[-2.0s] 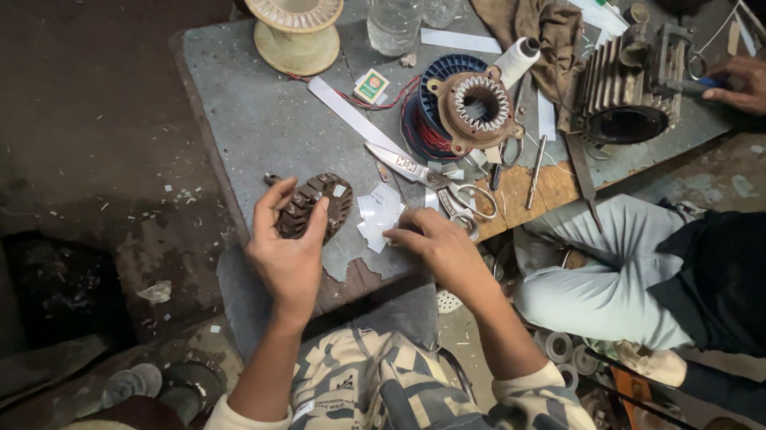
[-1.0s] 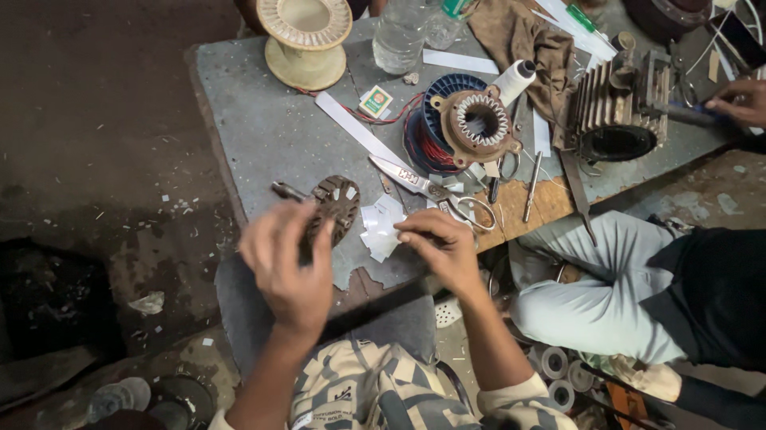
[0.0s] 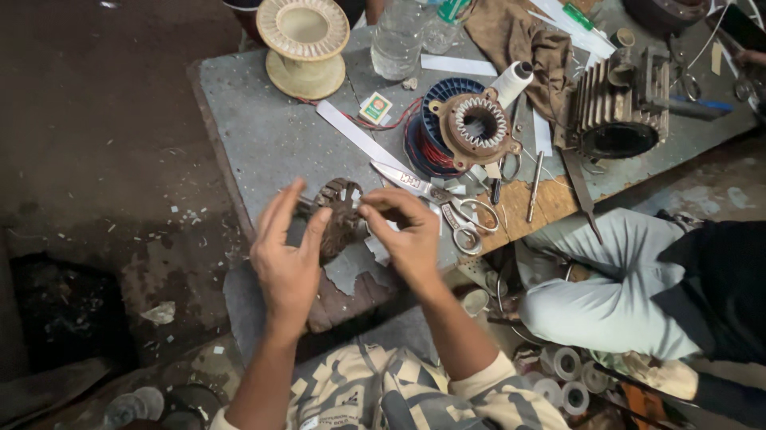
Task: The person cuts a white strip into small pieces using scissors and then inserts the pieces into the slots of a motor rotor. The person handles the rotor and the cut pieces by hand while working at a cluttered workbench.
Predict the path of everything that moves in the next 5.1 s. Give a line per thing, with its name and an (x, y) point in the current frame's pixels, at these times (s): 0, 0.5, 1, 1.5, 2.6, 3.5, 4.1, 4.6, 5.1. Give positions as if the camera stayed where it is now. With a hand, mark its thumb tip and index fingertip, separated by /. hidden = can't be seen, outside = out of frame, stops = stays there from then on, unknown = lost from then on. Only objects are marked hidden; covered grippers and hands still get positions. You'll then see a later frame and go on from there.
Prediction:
brown slotted motor rotor with shaft: (336, 215) (326, 216) (327, 218) (322, 225) (336, 206) (333, 206) (334, 205) (334, 204) (332, 217)
small white paper piece: (357, 205) (328, 205) (330, 209) hidden hidden hidden hidden hidden hidden
small white paper piece: hidden hidden hidden hidden (375, 230) (347, 211) (344, 200) (340, 203) hidden
left hand: (324, 214)/(304, 189) (312, 220)/(309, 199) (318, 224)/(307, 199) (328, 222)/(306, 199) (363, 242)/(357, 231) (322, 223)/(308, 193) (323, 225)/(318, 192) (336, 227)/(318, 188) (335, 217)/(313, 191)
right hand: (366, 212)/(368, 201) (337, 212)/(343, 200) (339, 217)/(343, 205) (392, 256)/(396, 236) (380, 237)/(381, 221) (355, 215)/(360, 206) (346, 212)/(351, 187) (348, 205)/(350, 193) (412, 224)/(414, 209)

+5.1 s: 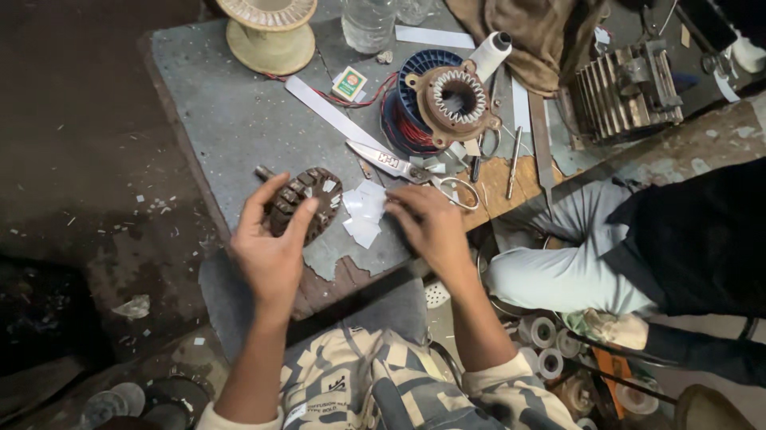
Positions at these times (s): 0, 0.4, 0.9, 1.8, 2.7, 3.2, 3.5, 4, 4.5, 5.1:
small white paper piece: hidden hidden (391, 202) (336, 194) (311, 189) (301, 197) (309, 189) stops
left hand: (310, 203)/(284, 176) (307, 200)/(286, 184) (328, 225)/(313, 206) (299, 216)/(282, 201) (293, 202)/(286, 175) stops
right hand: (392, 207)/(394, 191) (381, 205)/(383, 180) (385, 213)/(390, 188) (343, 204)/(343, 189) (319, 199)/(324, 182) (310, 203)/(315, 191) (317, 201)/(320, 189) (311, 210)/(310, 194) (319, 213)/(313, 190) (321, 213)/(312, 188)

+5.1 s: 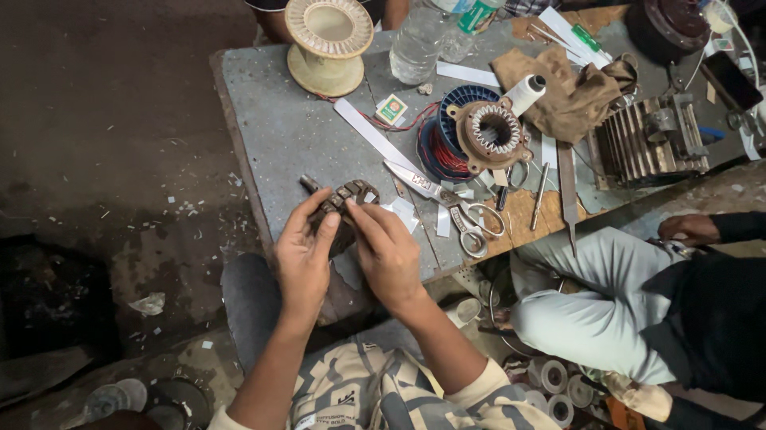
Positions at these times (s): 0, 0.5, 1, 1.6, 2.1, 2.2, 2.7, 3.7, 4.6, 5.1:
brown slotted motor rotor with shaft: (345, 208) (353, 223) (375, 257) (377, 250) (365, 225) (350, 217) (349, 214) (365, 202) (365, 202) (361, 196)
small white paper piece: hidden hidden hidden hidden hidden hidden hidden (398, 235) (375, 245) (364, 204)
left hand: (334, 217)/(327, 191) (344, 240)/(337, 215) (383, 281)/(370, 257) (384, 278)/(372, 256) (356, 240)/(343, 210) (337, 224)/(328, 198) (347, 214)/(320, 188) (361, 234)/(340, 214) (367, 243)/(367, 234) (351, 212)/(344, 189)
right hand: (356, 227)/(352, 202) (358, 238)/(381, 177) (393, 267)/(416, 242) (397, 263)/(414, 232) (382, 239)/(392, 196) (395, 216)/(400, 182) (382, 239)/(390, 219) (396, 240)/(401, 228) (386, 255)/(382, 235) (372, 212)/(373, 198)

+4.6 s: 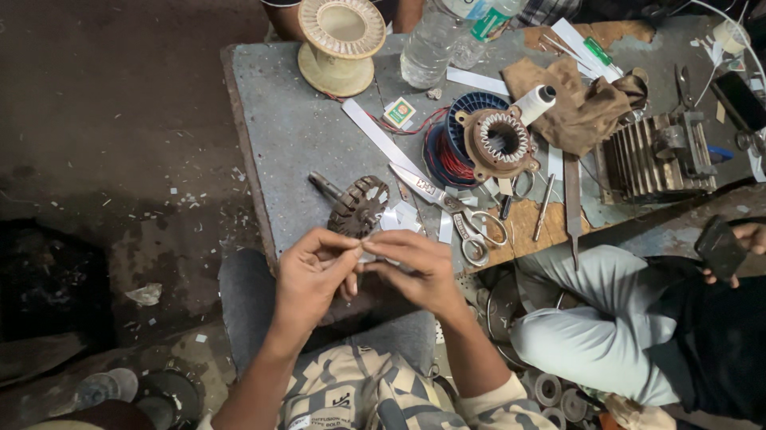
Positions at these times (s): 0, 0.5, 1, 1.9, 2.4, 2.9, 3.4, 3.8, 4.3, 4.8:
small white paper piece: (365, 253) (356, 212) (358, 212) (354, 212) hidden hidden hidden hidden hidden hidden
small white paper piece: hidden hidden hidden hidden hidden (412, 260) (386, 254) (364, 263) (359, 206) (358, 209)
left hand: (358, 251)/(358, 242) (343, 219)/(338, 195) (342, 220)/(337, 198) (349, 226)/(337, 197) (347, 222)/(337, 201) (359, 211)/(342, 194) (374, 262)/(373, 250) (358, 261)/(356, 256) (338, 210)/(339, 193) (338, 212)/(344, 197)
right hand: (375, 264)/(372, 243) (363, 221)/(366, 206) (360, 223)/(366, 203) (364, 216)/(368, 206) (401, 261)/(412, 244) (410, 261)/(415, 250) (391, 263)/(396, 238) (376, 278)/(372, 258) (365, 219)/(369, 206) (364, 220)/(370, 206)

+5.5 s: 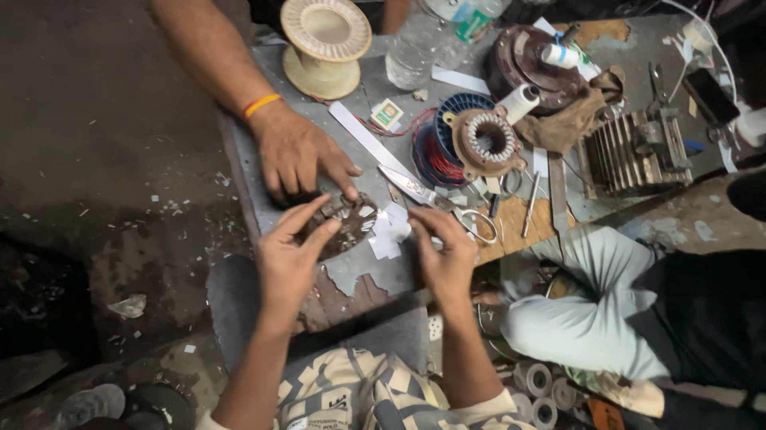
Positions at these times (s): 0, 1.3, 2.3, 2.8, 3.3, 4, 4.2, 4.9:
brown slotted motor rotor with shaft: (343, 223) (355, 215) (356, 206) (357, 208) (345, 222) (352, 216) stops
small white paper piece: hidden (370, 250) (356, 208) (353, 213) hidden hidden hidden hidden
small white paper piece: hidden hidden hidden hidden hidden (406, 217) (393, 245) (363, 218)
left hand: (337, 224)/(325, 199) (360, 259)/(356, 247) (340, 225)/(339, 202) (340, 224)/(340, 202) (337, 228)/(331, 204) (353, 224)/(326, 205) (360, 257)/(346, 241) (336, 227)/(323, 204)
right hand: (411, 223)/(414, 211) (379, 261)/(378, 248) (361, 218)/(364, 205) (362, 219)/(365, 209) (421, 208)/(423, 198) (410, 223)/(415, 208) (402, 246)/(400, 235) (371, 225)/(376, 212)

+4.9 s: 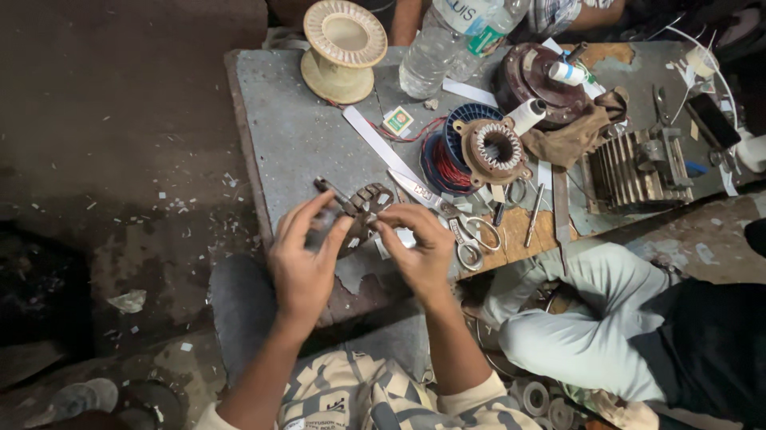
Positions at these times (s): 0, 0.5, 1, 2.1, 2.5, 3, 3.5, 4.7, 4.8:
brown slotted motor rotor with shaft: (363, 215) (360, 210) (362, 209) (355, 219) (355, 218) (361, 216) (361, 216) (370, 199) (368, 201)
small white paper piece: hidden hidden hidden hidden hidden (415, 240) (370, 271) (364, 211) (369, 212)
left hand: (344, 225)/(332, 203) (346, 217)/(346, 201) (347, 217)/(347, 202) (356, 216)/(340, 202) (359, 218)/(342, 202) (341, 232)/(326, 213) (365, 275)/(362, 264) (354, 217)/(352, 197) (354, 218)/(353, 196)
right hand: (378, 225)/(384, 212) (369, 220)/(374, 208) (367, 226)/(374, 206) (406, 241)/(413, 229) (406, 246)/(408, 228) (423, 243)/(424, 231) (379, 274)/(376, 261) (370, 221)/(375, 203) (374, 222)/(382, 201)

